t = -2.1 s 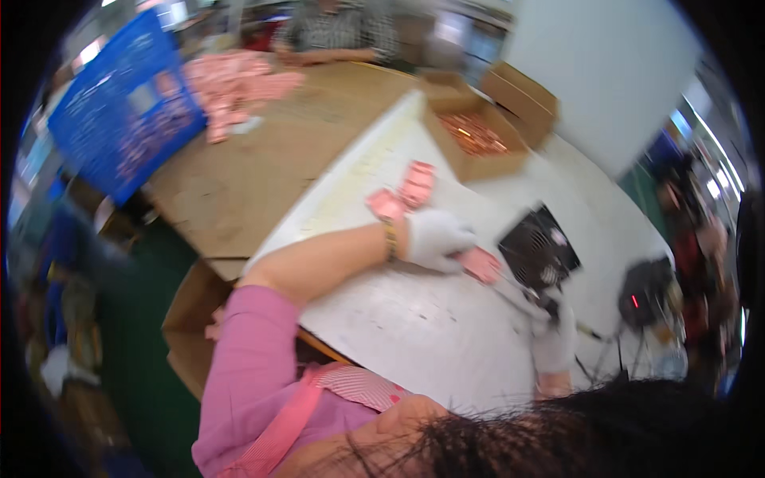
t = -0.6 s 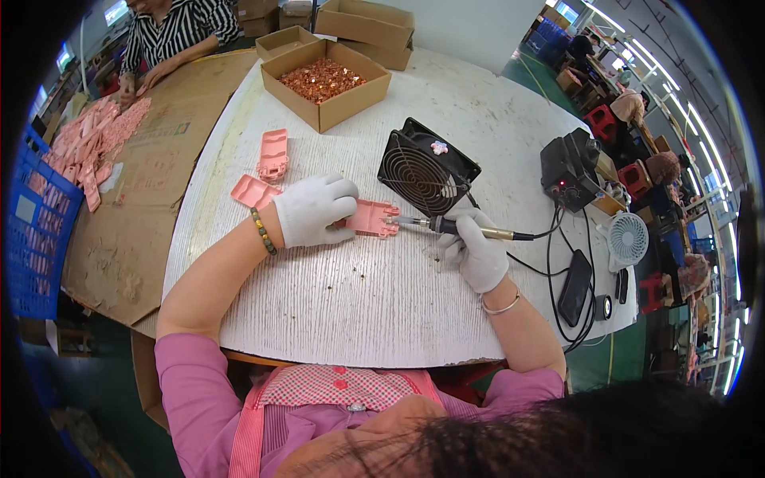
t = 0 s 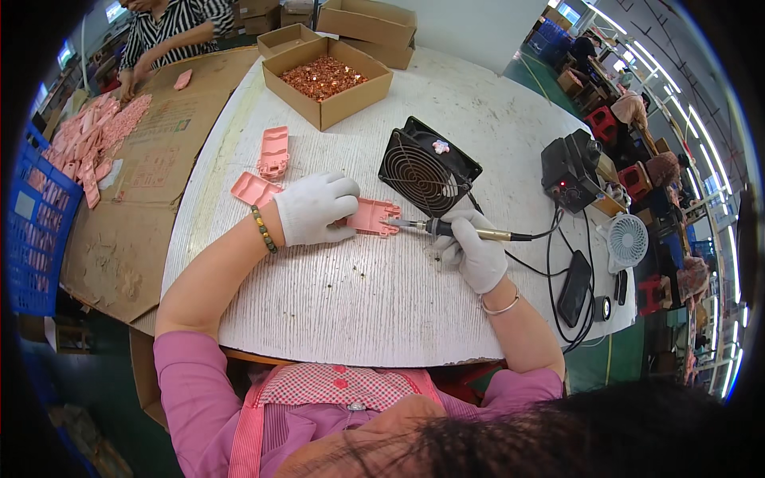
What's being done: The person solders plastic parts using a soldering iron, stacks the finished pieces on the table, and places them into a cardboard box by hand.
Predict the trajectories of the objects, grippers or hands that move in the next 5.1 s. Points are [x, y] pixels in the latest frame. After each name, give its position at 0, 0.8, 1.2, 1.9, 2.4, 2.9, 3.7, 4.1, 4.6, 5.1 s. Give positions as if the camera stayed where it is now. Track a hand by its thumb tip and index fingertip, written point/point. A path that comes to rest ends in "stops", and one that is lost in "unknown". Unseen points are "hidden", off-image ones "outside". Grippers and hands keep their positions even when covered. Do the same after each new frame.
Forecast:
pink plastic shell: [372, 217] [375, 258] [375, 258] [375, 258] [375, 258] [375, 258] [375, 258] [375, 258] [376, 251] [377, 264]
pink plastic shell: [275, 151] [273, 157] [274, 164] [363, 220] [365, 222] [366, 223] [366, 225] [359, 223] [373, 220] [373, 219]
left hand: [346, 232]/[344, 216] [264, 148]/[281, 141] [267, 146]/[274, 141] [348, 204]/[345, 198] unknown
right hand: [457, 221]/[445, 222] [466, 216]/[453, 220] [471, 212]/[453, 218] [464, 216]/[450, 218] [458, 219]/[445, 221] [460, 219]/[446, 221] [462, 218]/[449, 218] [464, 217]/[449, 218] [462, 219]/[448, 219] [458, 221]/[445, 222]

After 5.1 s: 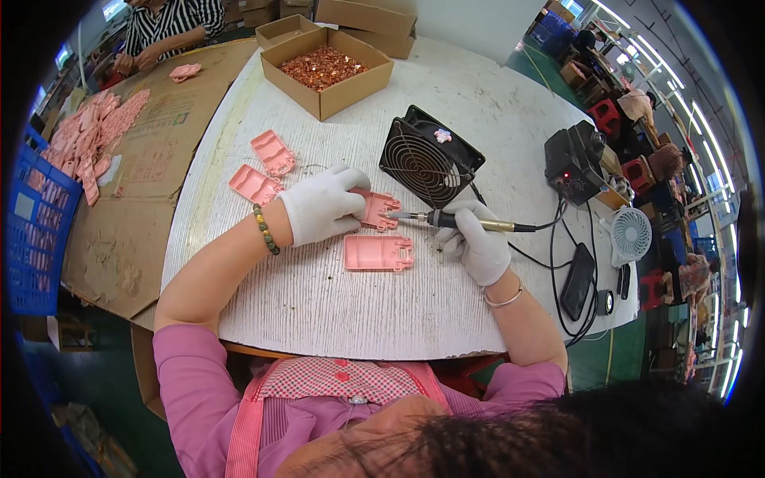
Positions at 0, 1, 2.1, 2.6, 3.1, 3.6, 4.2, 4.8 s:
pink plastic shell: [375, 209] hidden [377, 254] stops
pink plastic shell: [273, 153] [273, 153] [345, 187] [370, 219] [370, 218] [371, 218] hidden hidden

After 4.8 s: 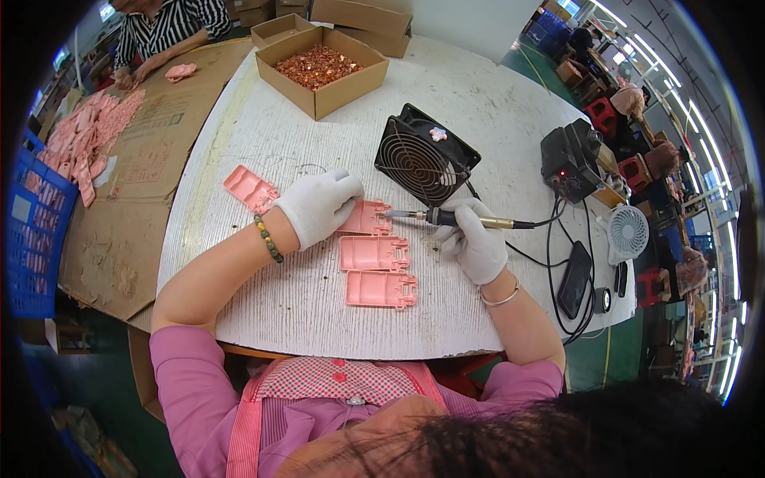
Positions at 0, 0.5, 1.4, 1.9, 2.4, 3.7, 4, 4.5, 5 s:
pink plastic shell: [250, 190] [250, 190] [306, 169] [365, 215] [363, 210] [337, 200] [338, 199] [347, 198] [365, 213]

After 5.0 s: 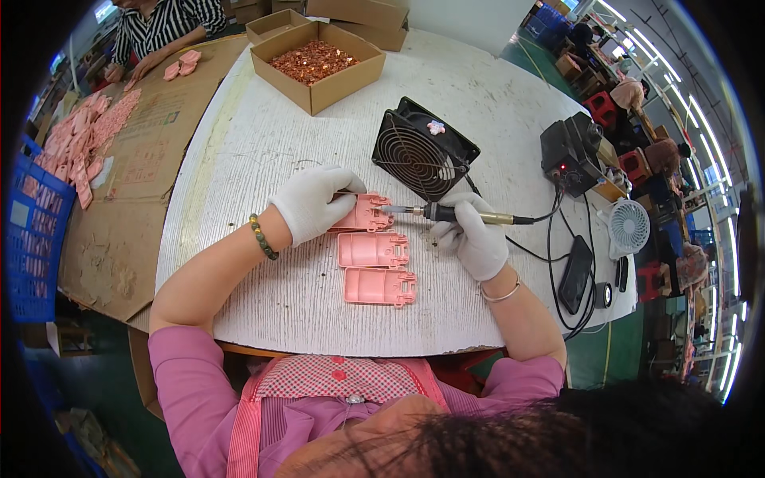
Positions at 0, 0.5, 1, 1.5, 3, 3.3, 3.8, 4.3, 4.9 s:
soldering iron: [441, 213] [440, 214] [437, 216] [436, 219] [449, 198] stops
pink plastic shell: [379, 287] [379, 287] [379, 287] [379, 287] [379, 287] [379, 287] [369, 317] [377, 306] [379, 296]
pink plastic shell: [372, 250] [372, 250] [372, 250] [372, 250] [361, 272] [359, 257] [371, 297] [379, 298] [381, 285]
pink plastic shell: hidden hidden hidden hidden [407, 271] [408, 261] [431, 308] [443, 315] [427, 315]
pink plastic shell: [362, 212] [362, 213] [362, 213] [363, 213] [369, 248] [364, 236] [384, 280] [397, 287] [396, 273]
left hand: [350, 198]/[356, 194] [350, 197]/[357, 194] [349, 198]/[356, 195] [351, 198]/[357, 195] [339, 260]/[339, 240] [343, 253]/[352, 228] [348, 311]/[382, 269] [355, 301]/[391, 279] [358, 284]/[385, 266]
right hand: [461, 205]/[445, 206] [460, 206]/[443, 208] [458, 208]/[442, 209] [456, 209]/[442, 211] [465, 188]/[447, 189] [463, 189]/[448, 189] [461, 188]/[445, 188] [461, 189]/[446, 188] [453, 185]/[435, 186]

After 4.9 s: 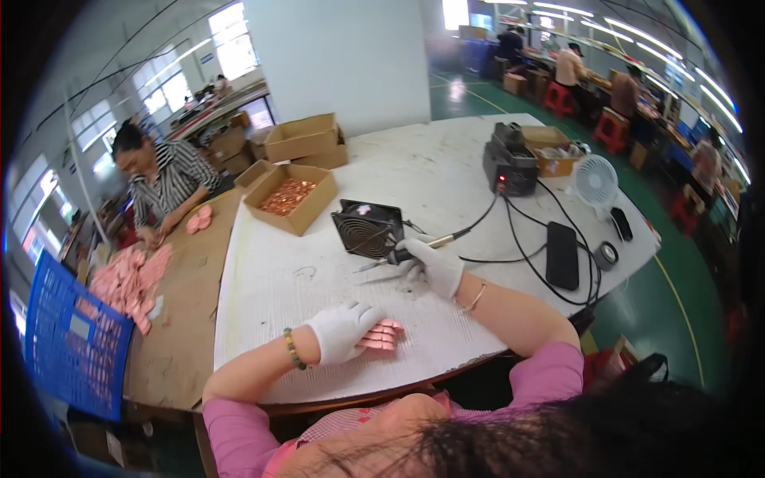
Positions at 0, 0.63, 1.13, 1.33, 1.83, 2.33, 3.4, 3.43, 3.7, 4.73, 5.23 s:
soldering iron: [404, 253] [394, 253] [413, 243] [406, 241] [419, 229] [429, 223] [420, 243] [420, 243] [415, 244] [411, 251] [411, 254]
pink plastic shell: [379, 345] [286, 341] [231, 375] [198, 422] hidden hidden hidden hidden hidden hidden hidden
pink plastic shell: [380, 338] [284, 332] hidden hidden hidden hidden hidden hidden hidden hidden hidden
pink plastic shell: [382, 331] [282, 325] hidden hidden hidden hidden hidden hidden hidden hidden hidden
pink plastic shell: [386, 324] [281, 319] hidden hidden hidden hidden hidden hidden hidden hidden hidden
pink plastic shell: hidden hidden hidden hidden hidden hidden [261, 278] [261, 278] [261, 278] [264, 276] [299, 261]
pink plastic shell: hidden hidden hidden hidden hidden hidden [265, 289] [265, 289] [265, 289] [270, 286] [304, 268]
left hand: [360, 342]/[374, 321] [292, 344]/[291, 342] [257, 378]/[257, 374] [209, 416]/[210, 405] [299, 421]/[307, 412] [345, 438]/[344, 428] [355, 425]/[355, 414] [354, 425]/[356, 414] [359, 427]/[361, 420] [255, 284]/[260, 254] [304, 281]/[291, 253]
right hand: [401, 241]/[392, 249] [396, 239]/[388, 246] [412, 227]/[406, 241] [413, 224]/[403, 234] [422, 216]/[412, 220] [427, 214]/[415, 220] [426, 229]/[413, 238] [425, 229]/[412, 239] [421, 234]/[407, 242] [433, 223]/[406, 245] [427, 228]/[404, 250]

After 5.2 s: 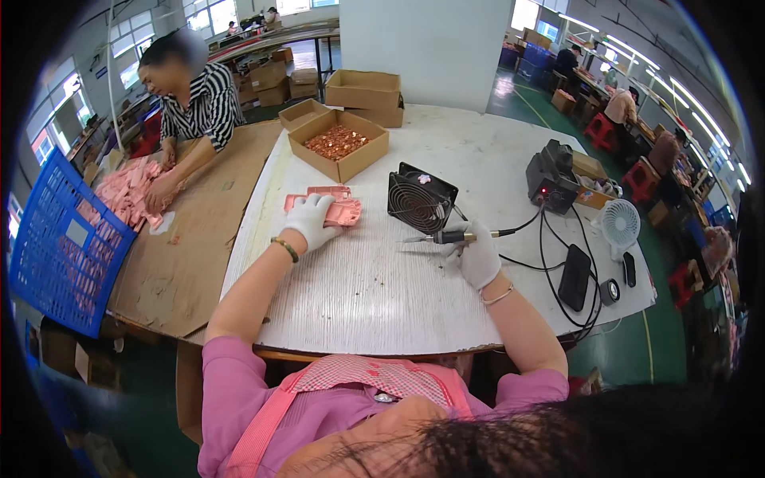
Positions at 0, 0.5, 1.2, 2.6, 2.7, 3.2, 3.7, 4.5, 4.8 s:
soldering iron: [452, 237] [451, 245] [448, 245] [437, 250] [437, 250] [441, 245] [468, 233] hidden hidden
pink plastic shell: [337, 210] [353, 228] [383, 249] [386, 251] [386, 251] [388, 256] [388, 288] [389, 285] [392, 274]
pink plastic shell: [341, 219] [355, 214] [342, 226] stops
left hand: [336, 231]/[330, 200] [345, 240]/[343, 210] [370, 266]/[374, 253] [370, 267]/[376, 259] [369, 266]/[375, 259] [371, 271]/[373, 264] [373, 307]/[362, 294] [378, 305]/[366, 292] [381, 277]/[379, 266]
right hand: [473, 218]/[446, 231] [464, 234]/[449, 240] [460, 236]/[449, 239] [448, 242]/[441, 246] [449, 243]/[440, 248] [452, 239]/[443, 243] [484, 223]/[469, 231] [572, 147]/[570, 150] [561, 166]/[546, 156]

